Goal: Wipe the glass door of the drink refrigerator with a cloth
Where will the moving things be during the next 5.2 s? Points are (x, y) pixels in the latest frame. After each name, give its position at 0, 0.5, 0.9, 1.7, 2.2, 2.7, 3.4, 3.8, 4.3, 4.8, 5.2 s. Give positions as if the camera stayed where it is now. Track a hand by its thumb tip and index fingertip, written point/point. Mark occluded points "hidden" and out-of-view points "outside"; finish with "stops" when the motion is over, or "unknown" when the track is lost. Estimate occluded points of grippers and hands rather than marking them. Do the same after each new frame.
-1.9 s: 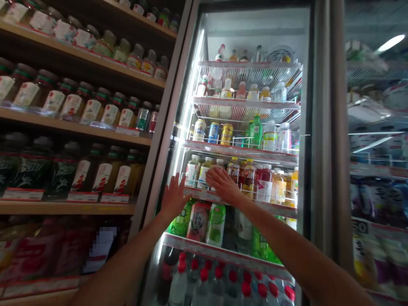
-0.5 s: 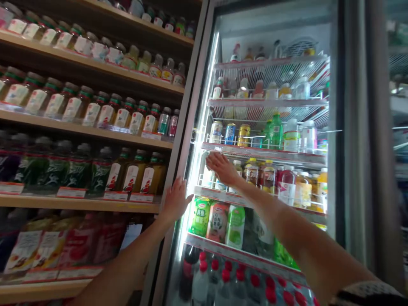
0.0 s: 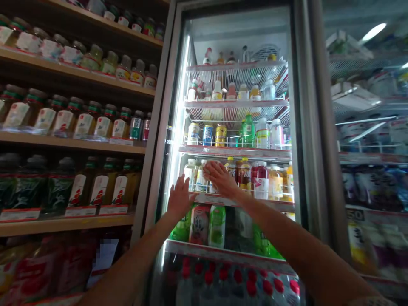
small whitish wiping cloth: (209, 171) (223, 175) (238, 174) (275, 164) (288, 157) (294, 158) (257, 185) (256, 184) (248, 181) (231, 183) (224, 174)
left hand: (194, 193)/(188, 179) (204, 193)/(198, 177) (216, 189)/(209, 172) unknown
right hand: (212, 179)/(203, 171) (224, 186)/(215, 177) (239, 184)/(231, 173) (272, 175)/(267, 163) (284, 165)/(280, 154) (289, 166)/(285, 155) (260, 191)/(251, 180) (258, 191)/(250, 179) (251, 186)/(241, 176) (234, 188)/(224, 179) (224, 183)/(216, 174)

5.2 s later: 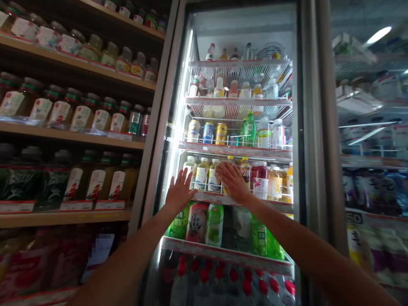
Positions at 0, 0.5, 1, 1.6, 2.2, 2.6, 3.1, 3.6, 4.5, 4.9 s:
small whitish wiping cloth: (223, 172) (214, 168) (198, 175) (175, 175) (168, 172) (190, 193) (204, 170) (205, 152) (186, 159) (214, 166)
left hand: (195, 189)/(192, 173) (187, 189)/(185, 174) (173, 192)/(171, 178) (157, 191)/(155, 176) (150, 187)/(149, 171) (180, 186)/(178, 171) (212, 175)/(206, 164) (215, 154)/(210, 145) (202, 161)/(197, 152) (220, 172)/(219, 162)
right hand: (223, 181)/(215, 172) (215, 176)/(206, 167) (200, 182)/(190, 173) (178, 183)/(168, 178) (172, 181)/(162, 174) (193, 202)/(184, 191) (240, 188)/(241, 171) (283, 191)/(290, 175) stops

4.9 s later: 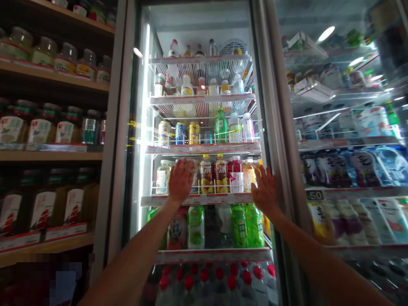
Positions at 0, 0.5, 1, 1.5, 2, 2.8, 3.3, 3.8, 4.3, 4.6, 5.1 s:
small whitish wiping cloth: (185, 169) (151, 176) (167, 179) (153, 183) (177, 190) (173, 185) (161, 180) (176, 178) (161, 178) (202, 190) (193, 193)
left hand: (191, 174)/(190, 164) (167, 179)/(163, 169) (179, 183)/(175, 172) (165, 186)/(159, 176) (185, 195)/(184, 184) (184, 190)/(181, 178) (172, 180)/(167, 171) (190, 183)/(188, 172) (176, 181)/(173, 170) (202, 200)/(208, 190) (196, 201)/(199, 190)

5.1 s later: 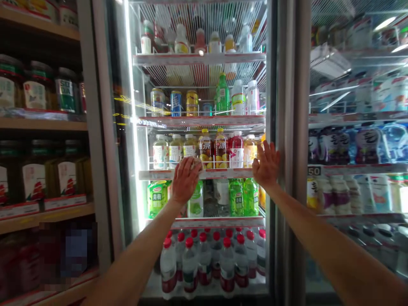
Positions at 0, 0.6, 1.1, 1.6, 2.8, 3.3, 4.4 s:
small whitish wiping cloth: (191, 167) (186, 176) (182, 170) (204, 162) (161, 171) (162, 179) (165, 149)
left hand: (194, 174)/(197, 164) (190, 181)/(193, 171) (189, 178)/(191, 168) (204, 171)/(209, 161) (173, 178)/(172, 167) (171, 186)/(172, 175) (178, 155)/(178, 144)
right hand: (256, 159)/(258, 145) (236, 171)/(232, 158) stops

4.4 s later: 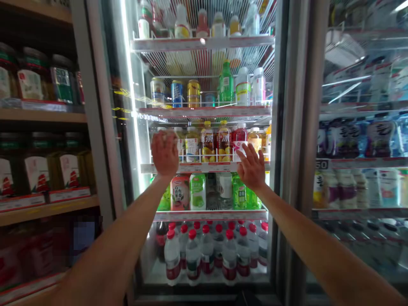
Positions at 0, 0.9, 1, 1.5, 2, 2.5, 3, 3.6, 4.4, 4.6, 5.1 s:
small whitish wiping cloth: (165, 140) (195, 124) (225, 135) (208, 125) (195, 140) (204, 146) (195, 144) (201, 153) (179, 163) (177, 162) (149, 175)
left hand: (180, 146)/(179, 135) (202, 132)/(203, 121) (222, 142)/(228, 133) (211, 133)/(215, 122) (201, 149)/(205, 137) (206, 154)/(211, 143) (203, 152)/(206, 140) (205, 162)/(210, 151) (189, 170)/(191, 159) (187, 170)/(186, 158) (162, 179)/(159, 168)

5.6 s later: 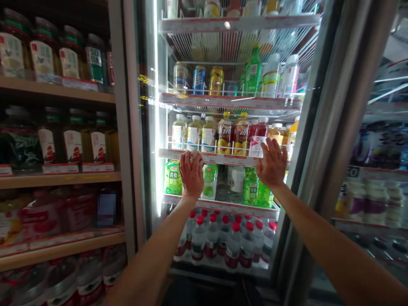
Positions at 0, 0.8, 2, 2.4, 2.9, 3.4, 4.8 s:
small whitish wiping cloth: (193, 160) (237, 179) (224, 125) (298, 97) (301, 103) (302, 112) (263, 133)
left hand: (204, 168)/(204, 157) (233, 187)/(245, 184) (220, 145)/(207, 120) (219, 147)/(205, 120) (215, 151)/(206, 122) (215, 153)/(206, 125) unknown
right hand: (258, 159)/(261, 142) (260, 158)/(260, 143) (219, 138)/(213, 126) (285, 99)/(293, 83) (287, 105)/(291, 91) (288, 117)/(290, 104) (255, 143)/(253, 132)

